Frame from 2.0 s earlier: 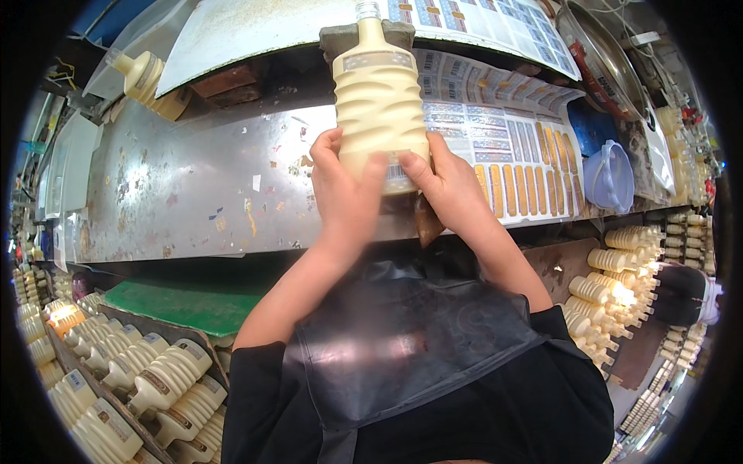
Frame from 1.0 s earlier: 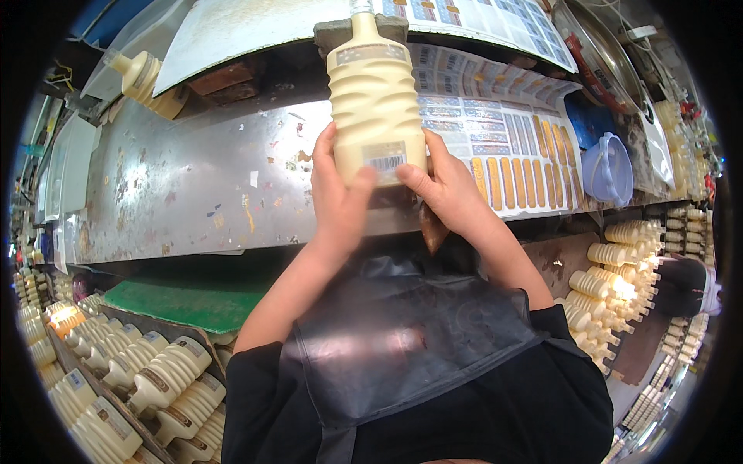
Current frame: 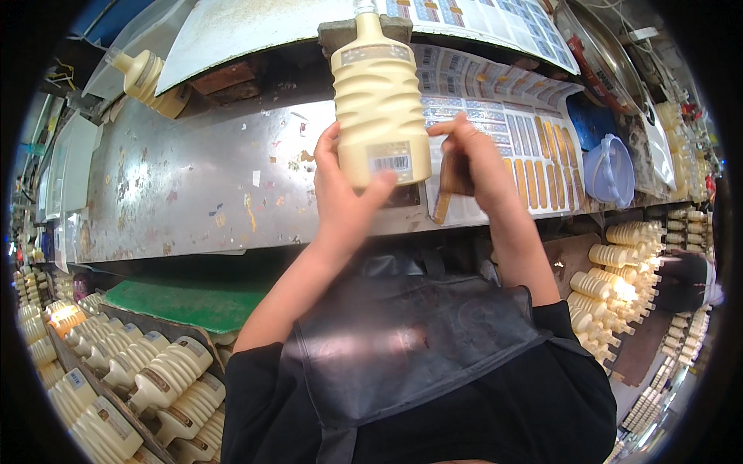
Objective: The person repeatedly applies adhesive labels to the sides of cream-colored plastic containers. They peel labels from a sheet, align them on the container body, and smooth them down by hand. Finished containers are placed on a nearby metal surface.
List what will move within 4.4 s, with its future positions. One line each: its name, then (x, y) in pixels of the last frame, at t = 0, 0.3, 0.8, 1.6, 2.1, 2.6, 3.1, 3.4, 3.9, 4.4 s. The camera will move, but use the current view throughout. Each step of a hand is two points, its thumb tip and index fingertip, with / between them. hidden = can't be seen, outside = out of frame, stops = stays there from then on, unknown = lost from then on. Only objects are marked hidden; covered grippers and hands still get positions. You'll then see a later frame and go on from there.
brown flat scraper: (455, 172) (398, 140) (425, 143) (410, 162) (363, 205) (407, 176) (393, 164) (435, 164) (429, 164) (418, 130)
left hand: (388, 171)/(335, 127) (385, 179)/(337, 128) (363, 166)/(333, 128) (370, 145)/(335, 125) (341, 137)/(342, 125) (375, 165)/(334, 130) (369, 156)/(328, 131) (372, 161)/(334, 131) (365, 186)/(327, 139) (370, 183)/(348, 146)
right hand: (455, 113)/(429, 135) (409, 143)/(407, 120) (425, 152)/(435, 117) (425, 178)/(419, 171) (383, 222)/(364, 209) (410, 168)/(423, 145) (400, 157)/(410, 134) (440, 153)/(449, 136) (426, 157)/(427, 135) (426, 147)/(425, 124)

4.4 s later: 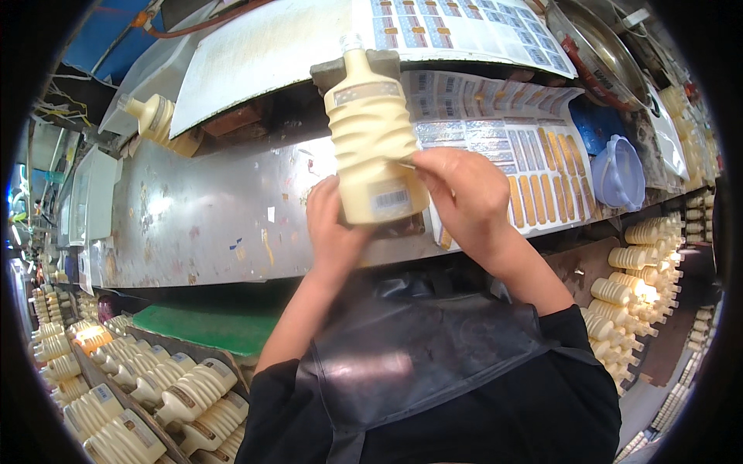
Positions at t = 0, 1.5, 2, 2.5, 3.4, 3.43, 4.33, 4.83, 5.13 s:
cream ribbed bottle: (371, 138) (373, 137) (377, 138) (376, 138) (386, 137) (386, 137) (407, 135) (420, 151) (297, 172)
brown flat scraper: (411, 166) (451, 265) (452, 263) (452, 251) (450, 128) (446, 121) (379, 135) (478, 147) (504, 149)
left hand: (377, 214)/(353, 180) (381, 214)/(336, 174) (384, 215)/(340, 172) (387, 217)/(344, 164) (332, 90)/(341, 92) (334, 88)/(341, 90) (361, 72)/(374, 80) (390, 97)/(389, 107) (201, 103)/(229, 108)
right hand: (421, 180)/(416, 160) (439, 216)/(423, 174) (441, 212)/(424, 175) (427, 186)/(412, 176) (453, 105)/(441, 109) (448, 101)/(439, 102) (386, 146)/(376, 133) (483, 138)/(482, 120) (517, 144)/(511, 119)

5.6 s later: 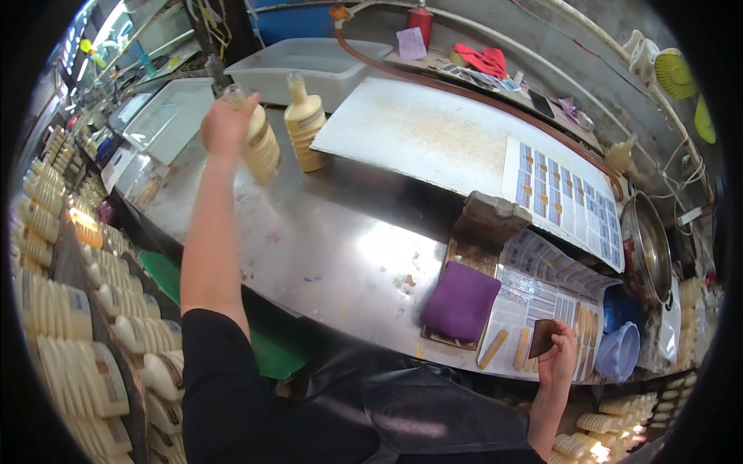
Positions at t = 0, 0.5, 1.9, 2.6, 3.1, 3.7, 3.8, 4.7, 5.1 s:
cream ribbed bottle: (257, 142) (252, 112) (274, 123) stops
brown flat scraper: (542, 338) (578, 403) outside (571, 344) (493, 342) hidden hidden (537, 360) (567, 316)
cream ribbed bottle: hidden hidden outside (519, 299) (477, 262) (477, 261) stops
left hand: (257, 96)/(237, 105) (247, 88)/(240, 89) (481, 198)/(485, 189) (524, 318)/(522, 267) (490, 281)/(460, 222) (467, 280)/(453, 236) (465, 278)/(452, 236) (458, 286)/(443, 241) (459, 288)/(440, 243)
right hand: (553, 338)/(555, 319) (594, 381)/(583, 381) outside (579, 290)/(584, 265) (490, 289)/(498, 264) (501, 365)/(503, 357) (494, 370)/(495, 359) (540, 332)/(549, 319) (577, 283)/(580, 271)

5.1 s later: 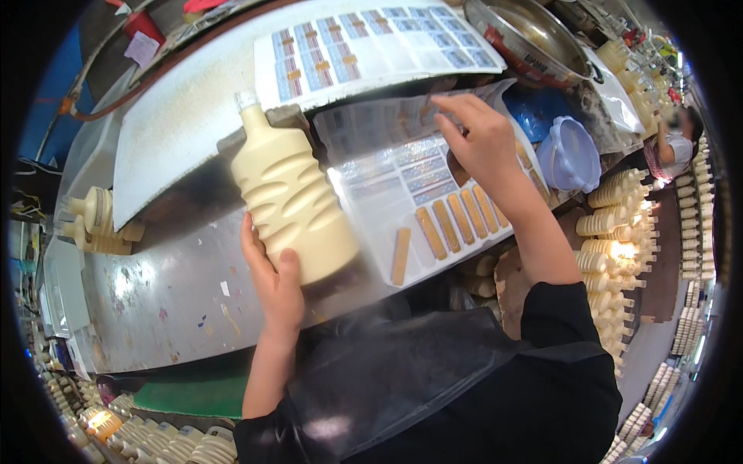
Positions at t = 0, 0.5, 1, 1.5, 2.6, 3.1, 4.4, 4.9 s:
brown flat scraper: (459, 168) (443, 209) (431, 239) (422, 222) (349, 193) (348, 191) (356, 196) (352, 201)
silver patterned label strip: hidden (373, 189) (373, 189) (380, 185) (265, 165) (268, 163) (273, 160) (276, 160)
left hand: (288, 247)/(246, 214) (419, 280)/(431, 261) (396, 237)/(391, 223) (407, 250)/(412, 233) (244, 159)/(244, 157) (245, 163)/(255, 154) (265, 173)/(247, 155) (265, 162)/(250, 157)
right hand: (443, 124)/(437, 107) (411, 208)/(404, 185) (421, 217)/(397, 184) (393, 186)/(393, 181) (293, 148)/(302, 149) (297, 145)/(303, 147) (307, 138)/(306, 134) (297, 146)/(304, 136)

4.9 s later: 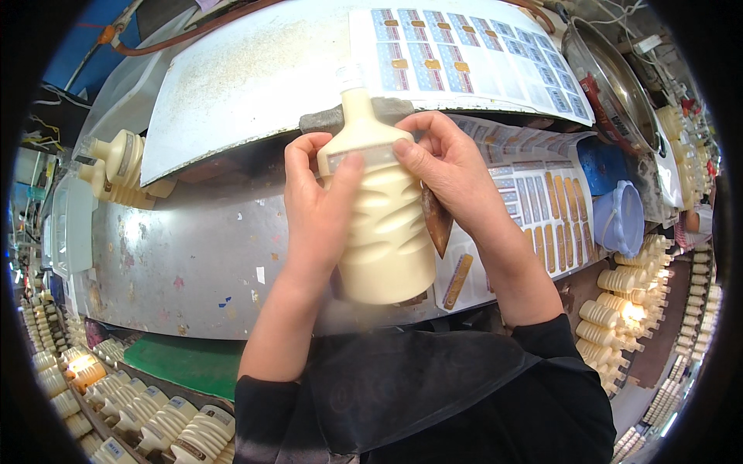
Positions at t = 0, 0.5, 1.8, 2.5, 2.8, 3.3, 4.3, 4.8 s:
brown flat scraper: (437, 220) (447, 215) (434, 225) (442, 255) (450, 251) (451, 215) (438, 219) (442, 216)
silver patterned label strip: (369, 155) (368, 156) (364, 159) (358, 160) (368, 158) (380, 153) (380, 156) (387, 155)
left hand: (355, 154)/(329, 140) (368, 176)/(321, 139) (356, 155)/(332, 140) (350, 199)/(333, 158) (370, 203)/(335, 162) (389, 198)/(331, 155) (345, 153)/(340, 146) (364, 197)/(326, 152)
right hand: (393, 145)/(397, 134) (412, 133)/(397, 131) (391, 145)/(394, 134) (431, 177)/(414, 153) (431, 174)/(410, 152) (404, 141)/(409, 131) (390, 147)/(414, 135) (398, 149)/(417, 135)

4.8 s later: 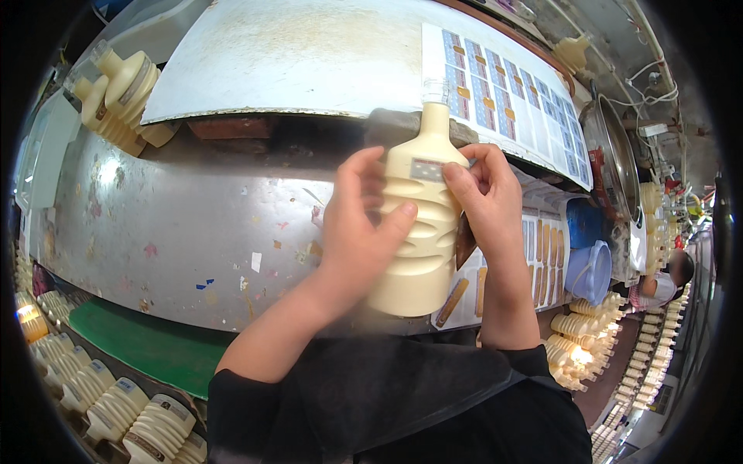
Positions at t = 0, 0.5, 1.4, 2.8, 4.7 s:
brown flat scraper: (466, 240) (466, 239) (473, 243) (467, 245) (461, 134)
silver patterned label strip: (434, 172) (434, 172) (415, 171) stops
left hand: (407, 206)/(376, 150) (413, 208)/(377, 152) (367, 144)/(380, 140) (384, 150)/(393, 146) (420, 239)/(403, 164)
right hand: (444, 169)/(458, 160) (449, 165)/(459, 160) (462, 163)/(444, 154) (450, 167)/(442, 160) (472, 132)/(488, 100)

